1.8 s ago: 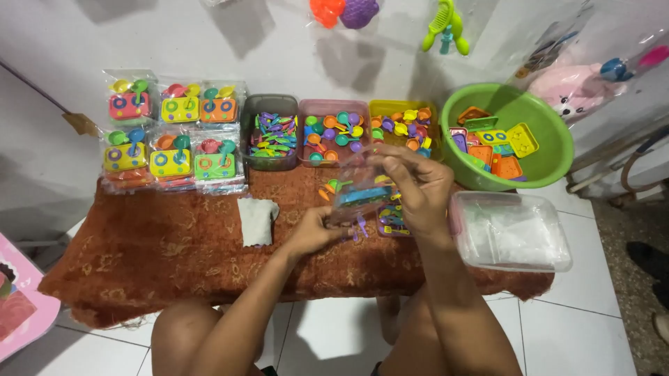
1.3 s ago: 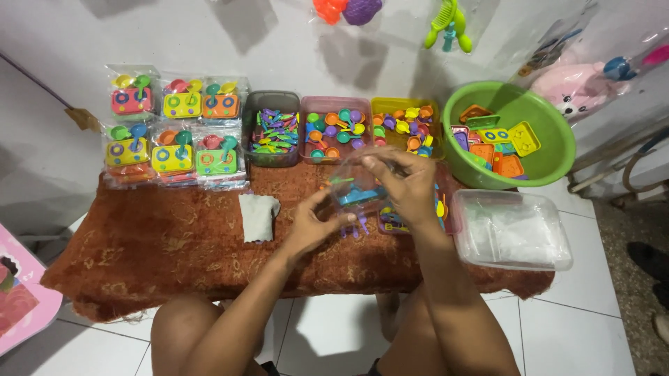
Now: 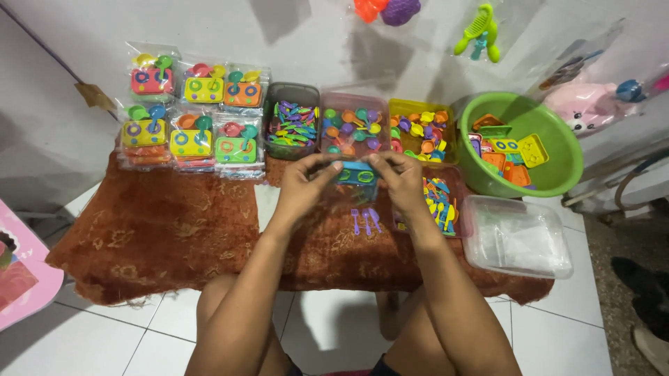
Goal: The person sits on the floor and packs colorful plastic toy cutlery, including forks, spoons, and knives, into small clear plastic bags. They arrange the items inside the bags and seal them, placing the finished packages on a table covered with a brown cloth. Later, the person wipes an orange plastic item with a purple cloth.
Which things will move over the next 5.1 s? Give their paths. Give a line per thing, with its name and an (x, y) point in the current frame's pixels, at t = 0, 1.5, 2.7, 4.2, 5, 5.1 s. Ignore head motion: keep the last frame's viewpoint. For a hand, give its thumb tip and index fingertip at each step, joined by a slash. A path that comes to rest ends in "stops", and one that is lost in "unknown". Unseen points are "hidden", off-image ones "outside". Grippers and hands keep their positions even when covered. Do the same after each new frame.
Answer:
clear plastic bag: (353, 180) (347, 180) (361, 167) (322, 170) (338, 182) (339, 184)
blue toy stove: (355, 174) (346, 179) (360, 191) (325, 204) (329, 219) (328, 218)
left hand: (341, 171)/(339, 159) (336, 163)/(330, 150) (347, 181)/(343, 171) (307, 145)/(315, 153) (332, 172)/(347, 184) (330, 176)/(338, 180)
right hand: (368, 153)/(364, 156) (364, 166)/(363, 161) (374, 155)/(375, 153) (359, 205)/(356, 204) (374, 176)/(364, 164) (376, 176)/(370, 167)

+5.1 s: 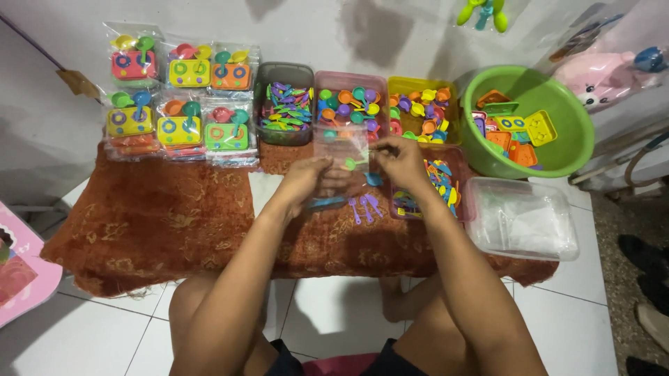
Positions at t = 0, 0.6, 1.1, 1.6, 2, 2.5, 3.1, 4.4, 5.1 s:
clear plastic bag: (339, 167) (348, 165) (347, 183) (351, 182) (352, 186) (355, 187) (355, 186) (357, 166) (389, 137)
blue toy stove: (327, 203) (337, 200) (337, 219) (339, 220) (342, 220) (345, 220) (346, 220) (356, 198) (364, 185)
small green toy vegetable: (354, 162) (360, 164) (362, 163) (364, 162) hidden hidden hidden (350, 149) (386, 112)
small green toy vegetable: (365, 153) (386, 131) (373, 147) (387, 130) (378, 139) (369, 152) (371, 149) (364, 149) (401, 118)
left hand: (328, 158)/(337, 162) (346, 172)/(349, 159) (349, 176)/(355, 169) (356, 182)/(357, 163) (358, 178)/(361, 161) (363, 178)/(368, 160) (365, 185)/(368, 158) (335, 139)/(350, 134) (353, 200)/(361, 178)
right hand: (377, 157)/(371, 148) (386, 142)/(392, 133) (386, 134)/(374, 139) (392, 139)/(400, 128) (381, 145)/(385, 127) (375, 157)/(373, 142) (372, 158)/(371, 140) (356, 181)/(362, 139) (383, 141)/(385, 132)

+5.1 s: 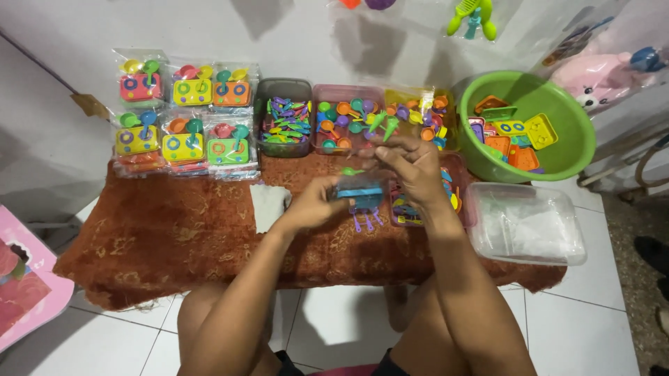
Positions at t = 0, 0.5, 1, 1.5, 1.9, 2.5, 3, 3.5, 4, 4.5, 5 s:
clear plastic bag: (382, 146) (393, 158) (390, 154) (371, 144) (357, 120) (350, 117) (341, 131) (341, 139) (329, 144) (317, 148) (300, 150)
blue toy stove: (360, 193) (366, 207) (365, 205) (361, 191) (356, 181) (355, 178) (354, 164) (348, 168) (341, 167) (330, 171) (314, 173)
small green toy vegetable: (376, 122) (393, 143) (359, 190) (352, 179) (346, 168) (349, 164) (340, 154) (338, 159) (333, 164) (322, 180) (307, 182)
small green toy vegetable: (391, 127) (401, 152) (370, 186) (361, 171) (352, 157) (355, 154) (344, 141) (340, 147) (338, 154) (321, 177) (306, 178)
left hand: (350, 208)/(356, 186) (360, 208)/(370, 194) (361, 202)/(366, 187) (356, 186)/(359, 172) (345, 185)/(353, 168) (341, 174)/(352, 168) (336, 154)/(339, 152) (333, 144)/(338, 147) (327, 147)/(328, 146) (305, 138)/(314, 129) (285, 138)/(294, 124)
right hand: (375, 150)/(377, 141) (414, 130)/(397, 128) (401, 136)/(391, 126) (365, 160)/(364, 142) (364, 159)/(362, 151) (363, 149)/(362, 150) (361, 153)/(362, 135) (357, 157)/(361, 142) (351, 159)/(355, 141) (349, 145)/(343, 145) (336, 186)/(334, 184)

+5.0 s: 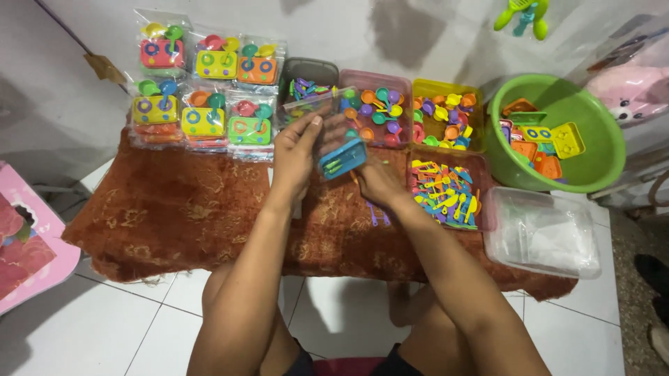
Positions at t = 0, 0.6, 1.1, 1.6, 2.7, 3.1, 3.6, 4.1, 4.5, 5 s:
clear plastic bag: (329, 134) (332, 141) (352, 154) (364, 171) (368, 176) (378, 174) stops
blue toy stove: (342, 159) (341, 169) (355, 185) (362, 200) (356, 209) (364, 200) stops
small green toy vegetable: (333, 168) (332, 178) (343, 192) (350, 203) hidden hidden hidden hidden hidden hidden
small green toy vegetable: (332, 164) (331, 172) (342, 185) (350, 199) hidden hidden hidden hidden hidden hidden
orange toy carrot: hidden hidden hidden hidden (415, 134) (394, 139) (390, 143) (401, 136) (395, 139) (401, 136)
left hand: (316, 120)/(326, 106) (316, 124)/(327, 113) (334, 136)/(338, 118) (363, 152)/(364, 137) (370, 159)/(373, 140) (381, 164)/(382, 145) (378, 164)/(381, 144) (380, 163)/(383, 142) stops
right hand: (356, 175)/(354, 172) (364, 177)/(360, 174) (386, 140)/(383, 131) (381, 145)/(380, 142) (420, 136)/(424, 125) (402, 135)/(404, 130) (398, 138)/(399, 134) (410, 133)/(411, 130) (404, 134)/(405, 132) (411, 131)/(413, 130)

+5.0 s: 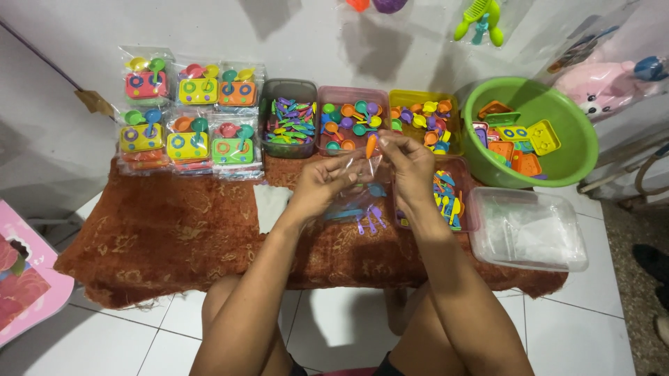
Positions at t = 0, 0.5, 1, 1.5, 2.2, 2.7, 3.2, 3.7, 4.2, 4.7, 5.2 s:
clear plastic bag: (352, 186) (351, 185) (353, 175) (352, 171) (381, 159) (381, 158) (367, 145) (364, 138) (362, 143) (365, 166) (366, 169)
blue toy stove: (343, 213) (343, 212) (351, 207) (343, 217) (357, 210) (359, 209) (359, 202) stops
orange toy carrot: hidden hidden (352, 153) (354, 155) (387, 144) (363, 186) (361, 181) (360, 178) (360, 174) (363, 178) (364, 181)
orange toy carrot: (371, 146) (364, 152) (367, 151) (369, 157) (393, 139) (376, 184) stops
left hand: (355, 174)/(357, 150) (355, 177)/(358, 151) (347, 165)/(347, 145) (346, 168)/(338, 132) (355, 214)/(367, 198) (359, 212)/(366, 197) (361, 202)/(367, 190) (359, 200)/(366, 187) (351, 196)/(364, 183) (351, 195)/(364, 187) (355, 192)/(361, 193)
right hand: (381, 141)/(383, 140) (374, 145)/(376, 146) (373, 146)/(368, 139) (353, 177)/(353, 168) (392, 141)/(384, 135) (400, 140)/(383, 133) (369, 171)/(366, 156) (366, 178)/(364, 161) (368, 171)/(368, 155) (367, 166)/(367, 159) (369, 169)/(370, 161)

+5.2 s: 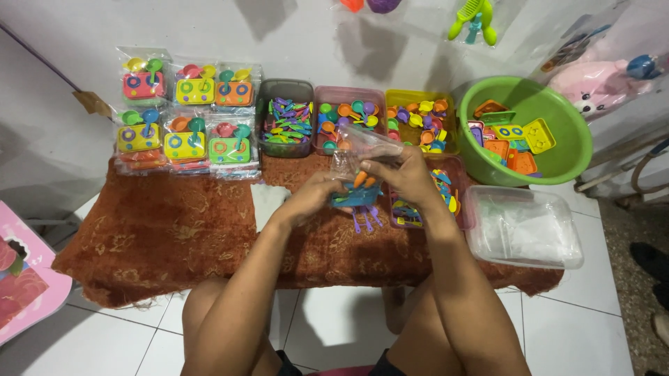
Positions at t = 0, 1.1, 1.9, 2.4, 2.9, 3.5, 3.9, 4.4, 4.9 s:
clear plastic bag: (362, 167) (358, 159) (359, 168) (352, 163) (344, 154) (342, 151) (346, 153) (351, 157) (354, 152)
blue toy stove: (354, 196) (353, 190) (355, 189) (352, 185) (342, 176) (342, 174) (348, 178) stops
orange toy carrot: (360, 179) (354, 174) (366, 177) (360, 170) (359, 165) stops
orange toy carrot: (369, 182) (366, 177) (366, 184) (360, 178) (359, 176) (358, 173) stops
left hand: (351, 189)/(357, 191) (342, 185)/(350, 179) (353, 182)/(357, 171) (339, 178)/(350, 162) (338, 177)/(349, 163) (344, 179)/(351, 166) (345, 171)/(350, 161) (349, 170)/(356, 161) (346, 164)/(347, 157)
right hand: (364, 167)/(365, 158) (363, 166)/(364, 154) (370, 164)/(368, 153) (367, 167)/(372, 174) (367, 157)/(366, 157) (367, 155)/(370, 160) (368, 165)/(369, 168) (366, 151)/(367, 159) (362, 161)/(359, 154)

